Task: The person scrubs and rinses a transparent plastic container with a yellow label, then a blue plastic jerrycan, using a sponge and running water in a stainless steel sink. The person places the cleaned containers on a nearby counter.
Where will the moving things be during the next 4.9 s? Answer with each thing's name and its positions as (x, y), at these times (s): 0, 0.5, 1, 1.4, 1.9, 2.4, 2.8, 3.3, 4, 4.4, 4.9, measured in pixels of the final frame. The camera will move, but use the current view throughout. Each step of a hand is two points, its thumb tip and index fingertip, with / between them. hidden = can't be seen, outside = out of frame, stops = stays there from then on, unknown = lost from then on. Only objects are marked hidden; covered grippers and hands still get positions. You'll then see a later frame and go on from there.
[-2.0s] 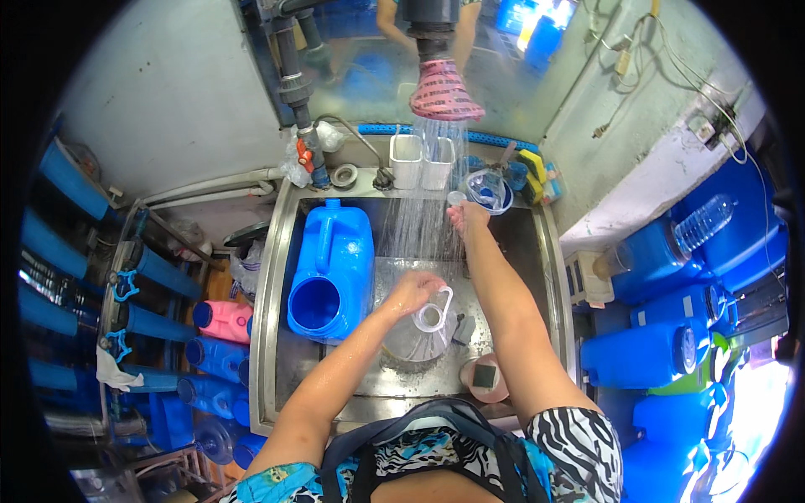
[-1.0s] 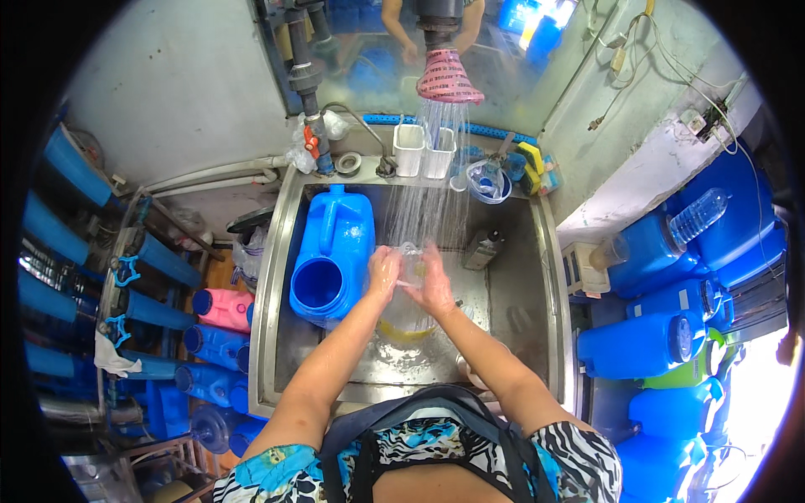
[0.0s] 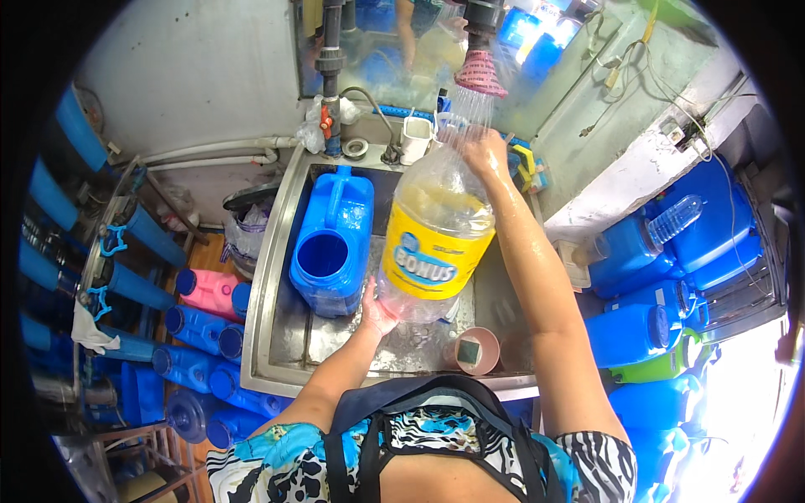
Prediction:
clear plastic bottle with yellow label: (435, 233) (428, 240) (436, 226) (438, 230) (444, 221) (463, 213) (407, 190) (462, 213) (394, 192) (456, 226) (458, 259)
left hand: (372, 278)/(402, 280) (384, 278)/(411, 279) (376, 275)/(403, 275) (383, 277)/(407, 277) (371, 260)/(407, 262) (399, 155)/(405, 142) (340, 118)/(351, 121) (412, 158)/(425, 133) (324, 125)/(359, 125) (388, 138)/(408, 152) (307, 117)/(327, 133)
right hand: (434, 147)/(450, 143) (411, 150)/(429, 140) (441, 137)/(462, 127) (435, 152)/(455, 140) (553, 182)/(556, 182) (488, 263)/(475, 249) (447, 257)/(435, 253) (461, 257)/(447, 242) (444, 254)/(432, 241) (453, 271)/(438, 263) (457, 284)/(443, 279)

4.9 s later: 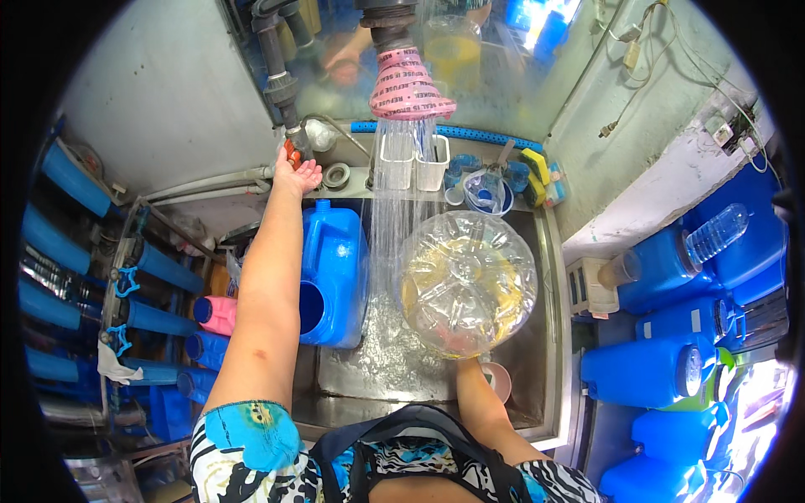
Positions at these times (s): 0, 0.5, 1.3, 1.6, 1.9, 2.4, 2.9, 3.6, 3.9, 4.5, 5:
clear plastic bottle with yellow label: (468, 284) (497, 301) (439, 289) (411, 290) (416, 281) (410, 320) (409, 311) (483, 296) (449, 281) (496, 295) (501, 280)
left hand: (282, 147)/(308, 159) (452, 181)/(459, 164) (439, 274)/(414, 230) (399, 291)/(385, 250) (396, 266)/(387, 241) (391, 313)/(406, 255) (393, 296)/(394, 247) (453, 283)/(427, 242) (423, 259)/(410, 237) (514, 141)/(510, 138) (490, 331)/(521, 259)
right hand: (466, 313)/(452, 306) (468, 319)/(453, 313) (464, 308)/(449, 302) (464, 305)/(448, 299) (465, 298)/(450, 292) (467, 304)/(451, 298) (468, 293)/(452, 288) (472, 314)/(455, 308) (471, 299)/(454, 294) (474, 306)/(458, 301) (482, 291)/(462, 288)

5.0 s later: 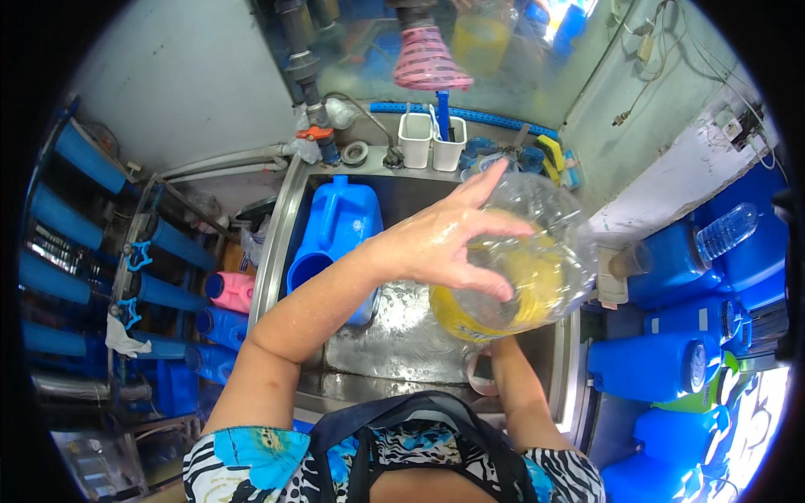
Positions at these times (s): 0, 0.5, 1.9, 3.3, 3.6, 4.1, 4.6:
clear plastic bottle with yellow label: (513, 258) (548, 281) (607, 479) outside stops
small white bottle cap: (470, 177) (470, 177) (470, 177) (470, 177) (470, 177) (473, 178) (416, 224)
left hand: (501, 299)/(533, 230) (565, 318)/(592, 249) (513, 461)/(540, 435) (450, 390)/(462, 365) (388, 318)/(392, 289) (328, 178)/(324, 153) (330, 143)/(327, 127)
right hand: (494, 272)/(474, 268) (488, 309)/(463, 313) outside (496, 387)/(521, 366) (442, 292)/(457, 268) (470, 180)/(472, 198) (421, 228)/(420, 214)

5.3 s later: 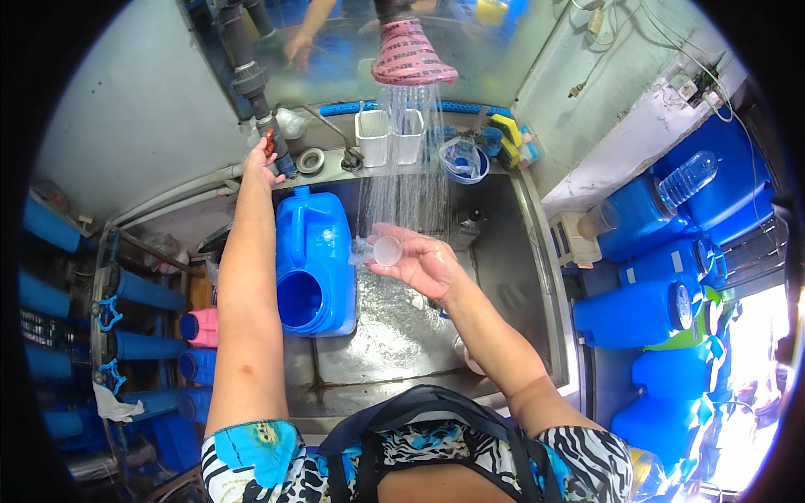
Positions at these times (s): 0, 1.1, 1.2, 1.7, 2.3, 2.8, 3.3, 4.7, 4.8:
small white bottle cap: (386, 250) hidden hidden hidden (519, 350) (648, 459) (665, 486) hidden hidden
grey metal tap lever: (482, 118) (467, 125) (464, 128) (480, 119) stops
left hand: (263, 133)/(270, 138) (471, 113)/(463, 113) (459, 117)/(455, 116) (484, 161)/(476, 149) (403, 349)/(403, 316) (413, 370)/(413, 335) (474, 390)/(476, 353) (305, 255)/(298, 246) (305, 243)/(294, 238)
right hand: (398, 242)/(377, 226) (433, 302)/(432, 301) (433, 301)/(431, 300) (434, 286)/(433, 278) (499, 342)/(502, 322) (636, 454)/(651, 443) (664, 481)/(671, 478) (441, 385)/(437, 360) (447, 382)/(445, 357)

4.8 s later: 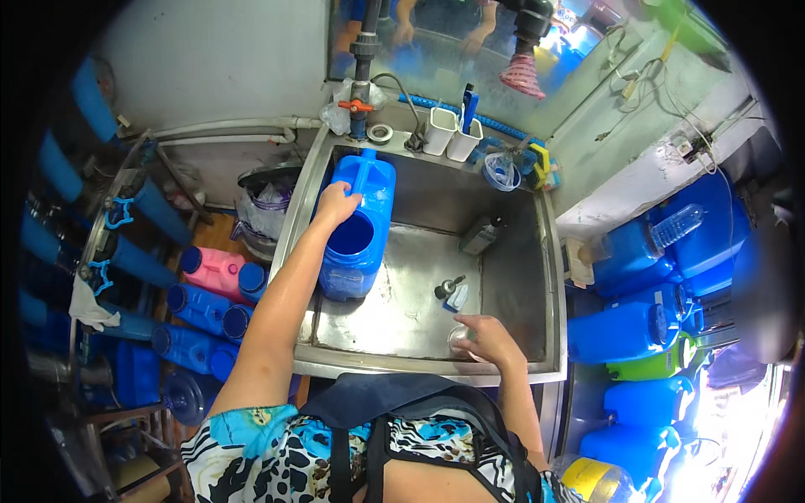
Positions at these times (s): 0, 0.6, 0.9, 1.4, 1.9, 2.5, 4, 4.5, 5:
blue plastic jerrycan with open mouth: (356, 225) (374, 240) (389, 259) (398, 262) (388, 269) (387, 272) (371, 257) (376, 259) (393, 254)
yellow and green sponge: hidden (473, 341) (468, 344) (477, 306) (381, 257) (412, 217) (372, 231) (421, 285) (408, 242)
left hand: (360, 195)/(348, 190) (402, 208)/(396, 208) (372, 267)/(366, 266) (372, 276)/(367, 265) (355, 295)/(350, 292) (349, 303)/(343, 300) (333, 258)/(330, 257) (340, 258)/(336, 256) (380, 229)/(375, 232)
right hand: (460, 344)/(460, 322) (475, 357)/(473, 351) (470, 363)/(464, 360) (480, 309)/(462, 300) (398, 263)/(386, 245) (412, 221)/(409, 218) (373, 249)/(367, 232) (413, 284)/(422, 275) (414, 254)/(410, 236)

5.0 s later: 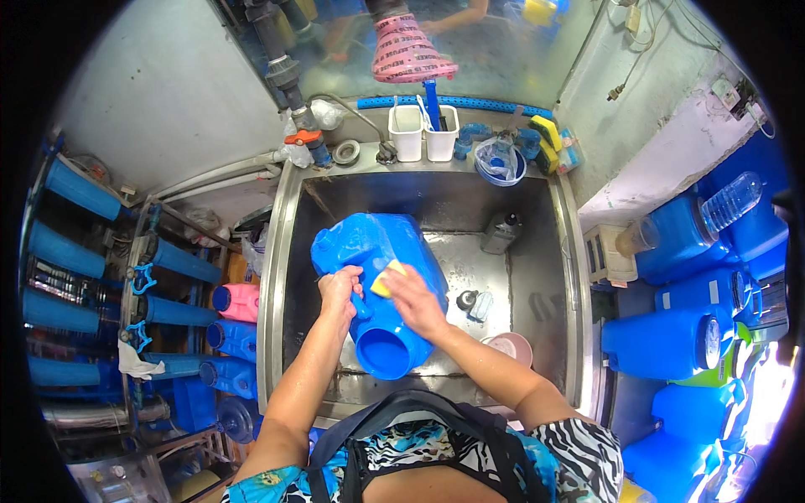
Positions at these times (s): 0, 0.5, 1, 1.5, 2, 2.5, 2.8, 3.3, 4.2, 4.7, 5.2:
blue plastic jerrycan with open mouth: (380, 289) (370, 277) (370, 271) (374, 279) (390, 281) (392, 280) (392, 281) (391, 283) (396, 279) stops
yellow and green sponge: (387, 279) (513, 235) (512, 226) (507, 240) (365, 259) (373, 281) (342, 281) (350, 280) (388, 258) (386, 303) (395, 302)
left hand: (360, 265)/(352, 271) (326, 266)/(337, 260) (337, 289)/(339, 280) (337, 291)/(316, 267) (329, 258)/(334, 261) (325, 257)/(339, 260) (314, 255)/(337, 257) (309, 257)/(335, 256) (335, 255)/(345, 262) (382, 287)/(349, 264) (381, 284)/(371, 269)
right hand: (398, 289)/(388, 271) (533, 224)/(522, 226) (518, 211)/(513, 218) (526, 232)/(503, 231) (380, 280)/(370, 259) (394, 299)/(379, 287) (362, 310)/(336, 292) (373, 310)/(350, 294) (391, 296)/(373, 280) (397, 340)/(370, 309) (399, 323)/(387, 310)

